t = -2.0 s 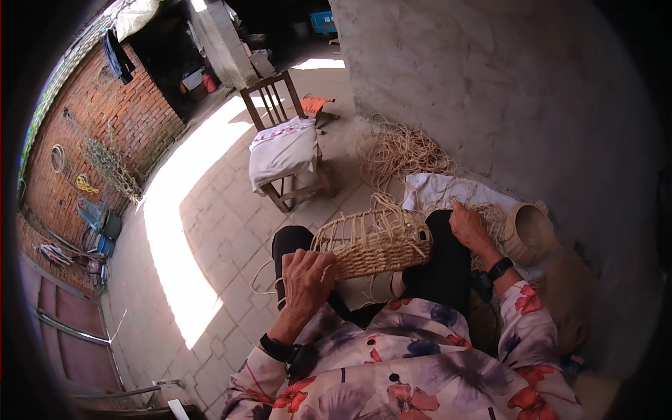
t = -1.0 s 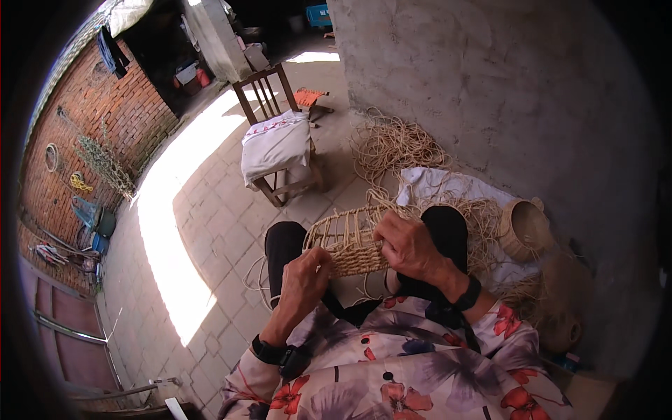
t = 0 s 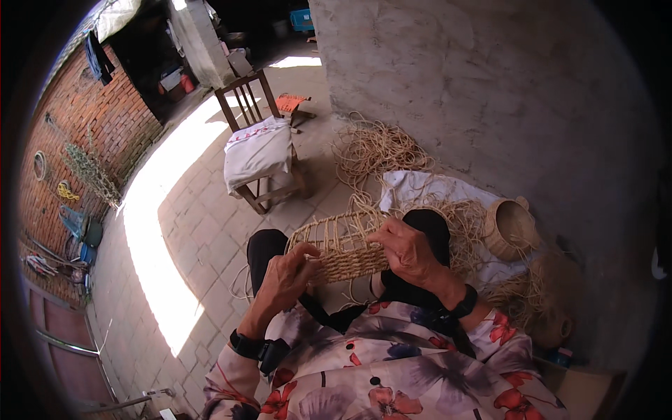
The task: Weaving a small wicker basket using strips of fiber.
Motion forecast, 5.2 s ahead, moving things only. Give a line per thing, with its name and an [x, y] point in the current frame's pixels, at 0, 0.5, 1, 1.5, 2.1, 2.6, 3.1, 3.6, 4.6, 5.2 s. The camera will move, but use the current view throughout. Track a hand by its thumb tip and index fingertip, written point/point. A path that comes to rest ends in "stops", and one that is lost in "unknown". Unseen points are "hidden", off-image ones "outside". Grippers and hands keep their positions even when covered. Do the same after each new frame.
partly woven wicker basket: [342, 248] [336, 254] [326, 256] [332, 258] [331, 262] [327, 262] [325, 261] [331, 265] [335, 274] [329, 265]
long fiber weaving strand: [334, 254] [278, 318] [357, 288] [346, 309] [352, 306] [347, 301] [339, 306] [349, 296] [337, 313] [339, 307]
left hand: [315, 266]/[318, 256] [284, 285]/[283, 274] [317, 250]/[317, 238] [330, 250]/[336, 240] [341, 248]/[344, 234] [335, 244]/[346, 232] [331, 246]/[344, 234] [347, 239]/[366, 227] [354, 246]/[371, 238] [346, 259]/[345, 240]
right hand: [392, 246]/[375, 240] [302, 298]/[278, 249] [351, 251]/[343, 244] [348, 249]/[345, 244] [345, 248]/[345, 242] [345, 246]/[342, 240] [343, 251]/[345, 246] [358, 249]/[348, 245] [358, 269]/[356, 265] [356, 248]/[357, 241]

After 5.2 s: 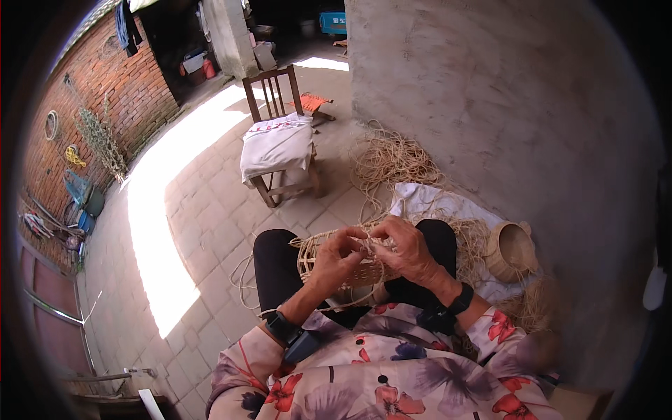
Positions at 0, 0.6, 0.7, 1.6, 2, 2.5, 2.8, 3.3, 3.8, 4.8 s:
long fiber weaving strand: [352, 302] [261, 283] [241, 298] [260, 276] [324, 281] [212, 219] [330, 265] [336, 266] stops
left hand: [364, 256]/[365, 238] [231, 278]/[226, 274] [195, 299]/[188, 297] [216, 287]/[212, 289] [310, 293]/[303, 284] [190, 244]/[196, 244] [315, 271]/[307, 267] [313, 278]/[311, 280] [312, 278]/[309, 283] [311, 280]/[307, 285]
right hand: [376, 247]/[378, 240] [422, 239]/[421, 238] [421, 238]/[420, 237] [425, 238]/[425, 236] [420, 238]/[421, 237] [423, 237]/[423, 236] [392, 261]/[387, 255] [399, 258]/[389, 253] [407, 259]/[394, 255] [393, 257]/[382, 255]

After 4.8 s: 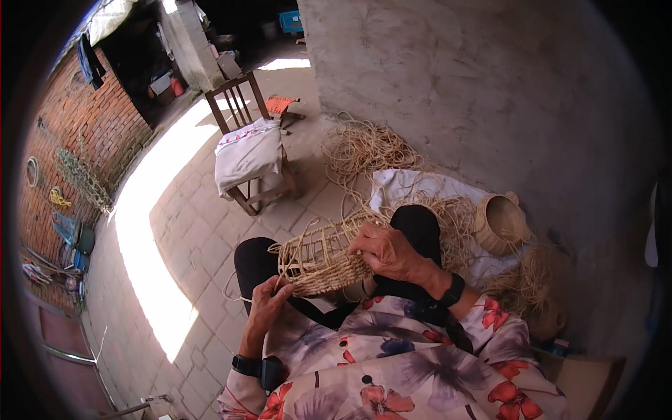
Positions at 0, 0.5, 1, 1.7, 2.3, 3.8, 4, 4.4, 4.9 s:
long fiber weaving strand: [315, 271] [314, 267] [294, 266] [322, 239] [337, 219] [260, 295] [245, 297] [287, 293] [284, 296]
left hand: [292, 285]/[290, 291] [289, 285]/[288, 291] [295, 286]/[294, 291] [276, 272]/[279, 269] [291, 271]/[290, 260] [329, 263]/[335, 242] [333, 257]/[351, 235] [339, 253]/[361, 240] [339, 255]/[355, 239]
right hand: [368, 251]/[357, 251] [372, 242]/[367, 239] [312, 237]/[314, 232] [352, 172]/[338, 163] [383, 191]/[381, 198] [376, 259]/[379, 257] [370, 263]/[376, 263] [358, 264]/[363, 261] [343, 267]/[345, 261]

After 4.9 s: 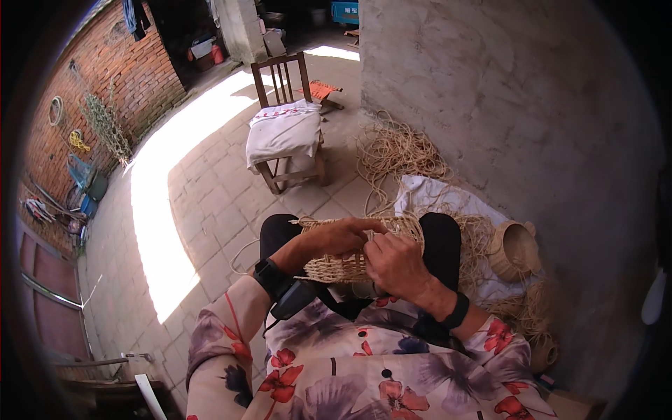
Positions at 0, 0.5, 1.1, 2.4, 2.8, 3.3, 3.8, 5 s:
long fiber weaving strand: [304, 278] [313, 277] [288, 266] [357, 232] [468, 185] [440, 244] [395, 238] [447, 276]
left hand: [367, 248]/[385, 236] [313, 238]/[323, 246] [272, 267]/[275, 257] [354, 267]/[345, 263] [346, 268]/[338, 266] [329, 287]/[326, 283] [362, 294]/[356, 288] [375, 275]/[374, 272]
right hand: [370, 261]/[373, 255] [422, 219]/[425, 222] [421, 227]/[426, 234] [349, 217]/[345, 216] [514, 138]/[513, 128] [467, 224]/[463, 217] [390, 235]/[383, 222] [370, 262]/[368, 251]

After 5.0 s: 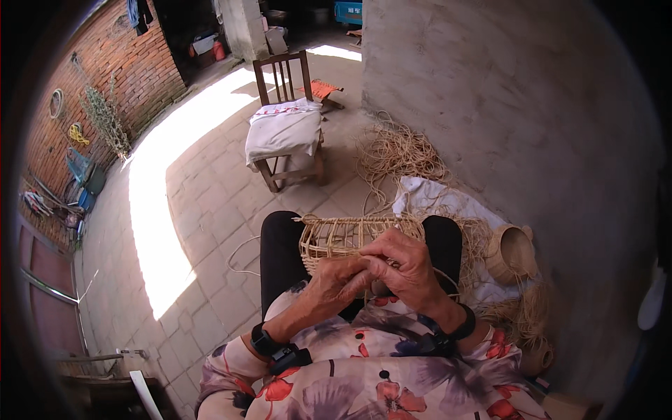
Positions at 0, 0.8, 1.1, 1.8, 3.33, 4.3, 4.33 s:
long fiber weaving strand: [446, 277] [356, 302] [352, 300] [361, 306] [233, 253] [257, 291] [256, 291]
left hand: [373, 275]/[372, 272] [349, 248]/[368, 239] [348, 247]/[371, 236] [355, 245]/[374, 235] [313, 280]/[323, 271] [335, 254]/[337, 235] [334, 254]/[336, 234]
right hand: [370, 261]/[367, 250] [385, 266]/[389, 266] [373, 261]/[376, 259] [356, 259]/[358, 255] [336, 248]/[330, 245] [339, 252]/[337, 242] [338, 253]/[335, 242]

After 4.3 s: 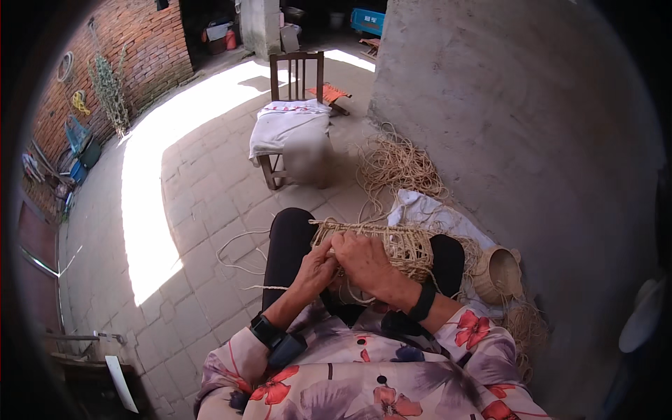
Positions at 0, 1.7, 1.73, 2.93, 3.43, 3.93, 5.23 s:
partly woven wicker basket: [376, 253] [455, 247] [455, 247] [364, 253] [372, 257] [372, 243] [394, 252]
long fiber weaving strand: [271, 288] [223, 269] [226, 271] [312, 271] [312, 271] [307, 274] [461, 305]
left hand: [340, 258]/[342, 238] [155, 270]/[152, 270] [159, 270]/[156, 269] [304, 219]/[305, 211] [378, 236]/[381, 222] [283, 291]/[280, 272] [404, 240]/[407, 234]
right hand: [343, 257]/[342, 246] [580, 388]/[549, 393] [579, 387]/[549, 391] [374, 217]/[378, 204] [422, 208]/[405, 218] [455, 201]/[443, 201] [438, 247]/[433, 240]

